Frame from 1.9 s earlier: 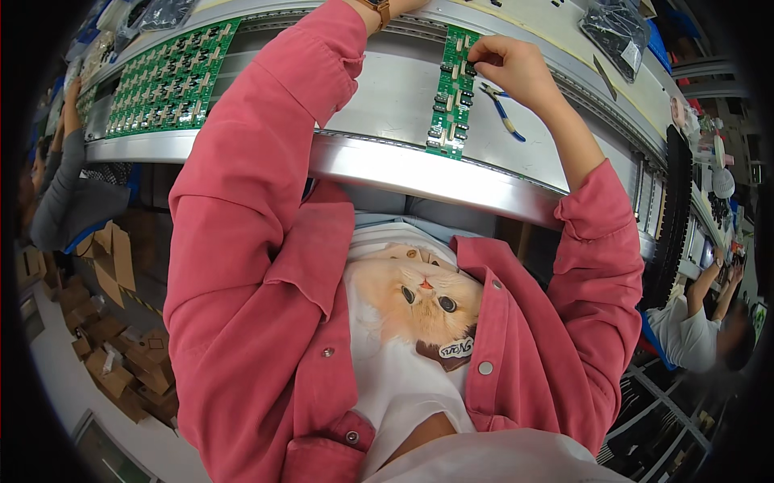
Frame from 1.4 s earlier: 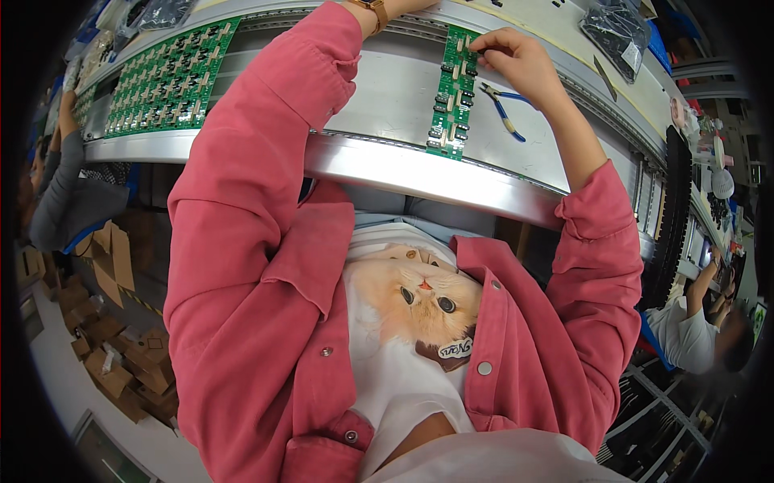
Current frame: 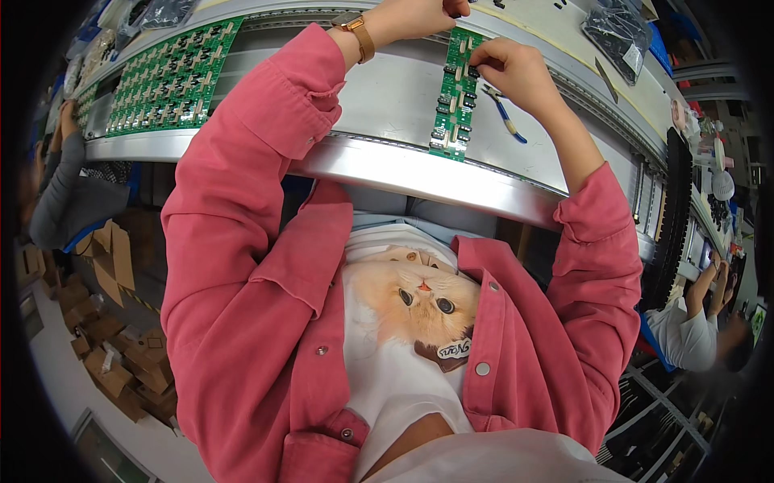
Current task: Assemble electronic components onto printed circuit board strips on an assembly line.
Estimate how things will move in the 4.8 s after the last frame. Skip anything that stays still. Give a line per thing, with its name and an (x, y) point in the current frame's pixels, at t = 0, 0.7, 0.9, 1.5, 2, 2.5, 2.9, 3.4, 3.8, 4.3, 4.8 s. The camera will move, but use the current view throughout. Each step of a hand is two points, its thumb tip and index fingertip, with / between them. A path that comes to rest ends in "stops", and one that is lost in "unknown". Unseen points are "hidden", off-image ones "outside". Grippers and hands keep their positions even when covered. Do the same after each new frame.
small black capacitor: (457, 14) (454, 51) (451, 69) hidden hidden (449, 71) stops
small black capacitor: hidden hidden hidden hidden (493, 23) (479, 50) stops
small black capacitor: hidden hidden hidden hidden hidden hidden hidden hidden hidden (450, 4) (441, 19)
left hand: (447, 22)/(455, 19) (449, 56)/(453, 52) (439, 68)/(444, 64) (437, 77)/(443, 74) (434, 65)/(441, 66) outside outside outside outside (438, 7)/(443, 5) (425, 22)/(433, 21)
right hand: (484, 68)/(475, 63) (508, 19)/(502, 14) (505, 11)/(504, 4) (499, 15)/(492, 14) (497, 30)/(487, 21) (489, 55)/(472, 46) (486, 49)/(474, 41) (486, 48)/(475, 45) (486, 48)/(475, 45) (486, 47)/(476, 45) (488, 51)/(481, 48)

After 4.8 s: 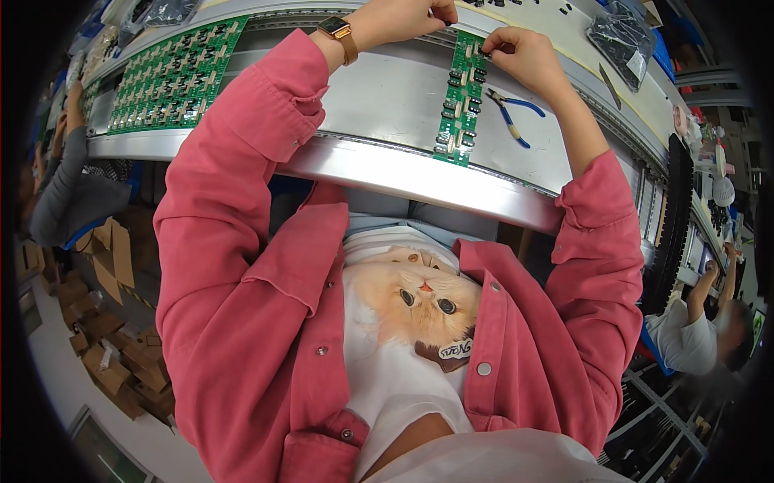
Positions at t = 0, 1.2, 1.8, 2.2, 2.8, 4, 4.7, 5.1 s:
small black capacitor: (486, 53) (524, 106) (513, 141) (512, 141) (511, 133) (487, 52) stops
small black capacitor: (447, 22) (482, 102) (485, 137) (484, 137) (483, 132) (466, 132) (460, 130) hidden
left hand: (432, 24)/(440, 24) (475, 119)/(491, 112) (483, 155)/(493, 141) (484, 155)/(493, 142) (484, 149)/(493, 135) (464, 148)/(472, 128) (459, 147)/(470, 129) (433, 124)/(447, 115)
right hand: (493, 56)/(486, 51) (526, 114)/(510, 85) (507, 155)/(513, 123) (504, 157)/(514, 129) (504, 150)/(515, 124) (499, 56)/(491, 47) (498, 55)/(487, 41) (497, 54)/(482, 38)

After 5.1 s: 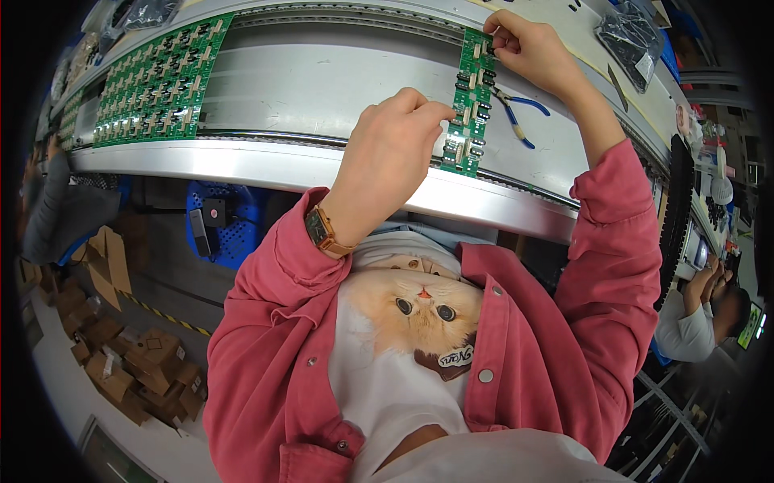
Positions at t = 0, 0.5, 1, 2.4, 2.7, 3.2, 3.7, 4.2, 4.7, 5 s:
small black capacitor: hidden hidden hidden hidden (454, 113) (461, 38) (464, 42) hidden hidden hidden
left hand: (435, 130)/(450, 120) (433, 131)/(447, 125) (432, 134)/(445, 131) (441, 142)/(460, 131) (448, 114)/(472, 103) (454, 35)/(458, 30) (453, 37)/(455, 33) (450, 36)/(451, 32) outside outside
right hand: (500, 50)/(484, 33) (499, 51)/(483, 31) (500, 50)/(482, 31) (519, 19)/(510, 12) (520, 6)/(513, 2) (522, 20)/(512, 13) (532, 88)/(520, 69) (523, 81)/(513, 65) (502, 45)/(493, 33) (500, 37)/(485, 25)

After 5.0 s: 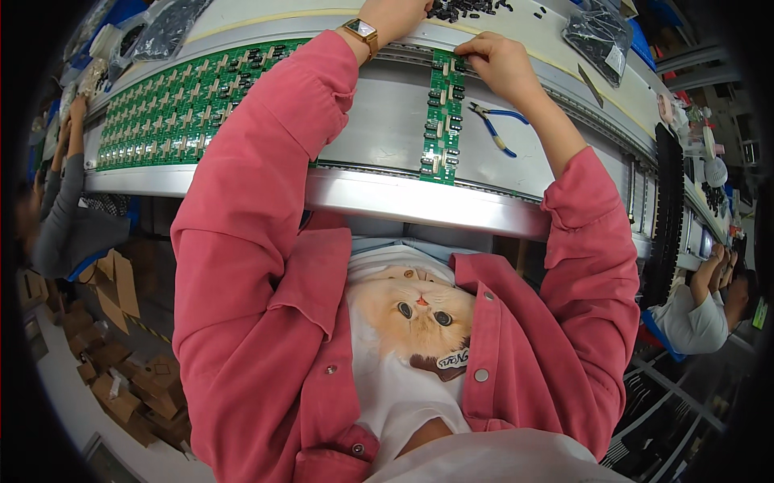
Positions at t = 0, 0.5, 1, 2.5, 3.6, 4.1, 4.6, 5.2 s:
green circuit board strip: (444, 116) (444, 116) (444, 116) (444, 116) (454, 116) (457, 118) (616, 157) (668, 243)
left hand: (427, 15)/(422, 18) (423, 12)/(418, 15) (426, 13)/(423, 18) (421, 70)/(423, 67) (397, 157)/(404, 146) (394, 161)/(399, 152) (382, 162)/(387, 152) (369, 157)/(374, 151)
right hand: (472, 57)/(458, 48) (472, 62)/(462, 58) (474, 62)/(466, 59) (469, 169)/(467, 160) (432, 100)/(474, 73) (441, 104)/(486, 66) (587, 126)/(621, 127) (666, 222)/(669, 242)

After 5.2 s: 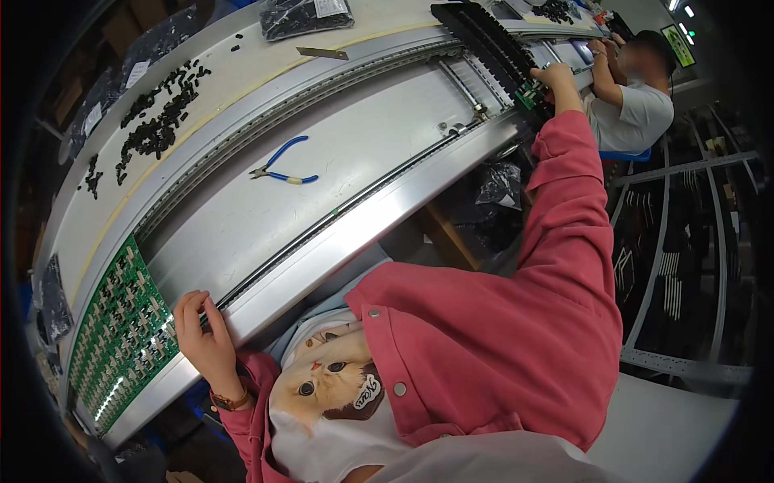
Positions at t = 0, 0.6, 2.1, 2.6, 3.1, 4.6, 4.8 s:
green circuit board strip: (148, 290) (148, 290) (211, 234) (225, 222) (230, 218) (221, 231) (221, 231)
left hand: (207, 304)/(206, 296) (212, 304)/(209, 294) (169, 243)/(158, 218) (168, 144)/(164, 140) (169, 149)/(172, 145) (228, 275)/(225, 259) (228, 271)/(226, 255)
right hand: (530, 72)/(551, 84) (513, 40)/(544, 49) (223, 216)/(231, 222) (242, 201)/(248, 209) (244, 200)/(251, 209) (279, 225)/(262, 220) (280, 226)/(265, 224)

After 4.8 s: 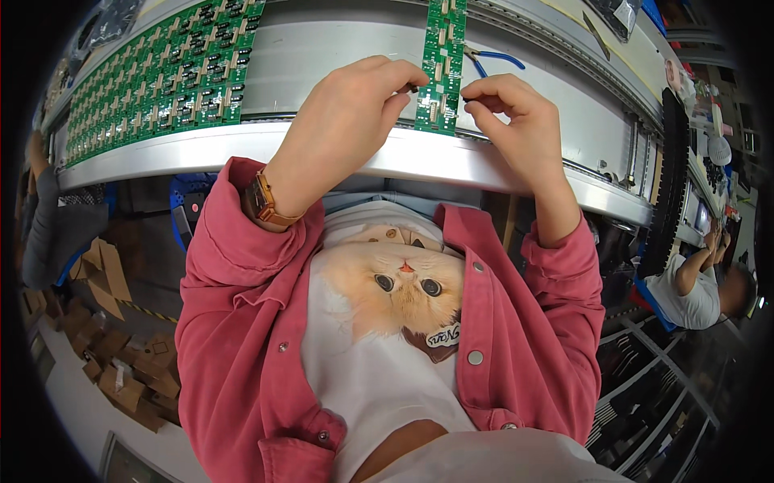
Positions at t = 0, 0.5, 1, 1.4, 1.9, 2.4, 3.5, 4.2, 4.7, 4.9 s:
small black capacitor: (414, 88) (411, 94) (415, 99) (417, 103) (425, 109) hidden (416, 106) (416, 106) (416, 106) hidden
small black capacitor: (467, 99) (453, 110) stops
small black capacitor: hidden hidden hidden hidden hidden hidden (454, 89) (447, 104) stops
left hand: (402, 98)/(417, 83) (400, 101)/(414, 87) (400, 107)/(414, 92) (402, 111)/(416, 99) (411, 112)/(420, 101) (412, 114)/(418, 106) outside outside (405, 27)/(409, 18) (422, 99)/(436, 89)
right hand: (475, 112)/(466, 97) (466, 116)/(456, 105) (470, 119)/(456, 109) outside outside outside (465, 94)/(457, 84) (464, 103)/(451, 96) outside outside

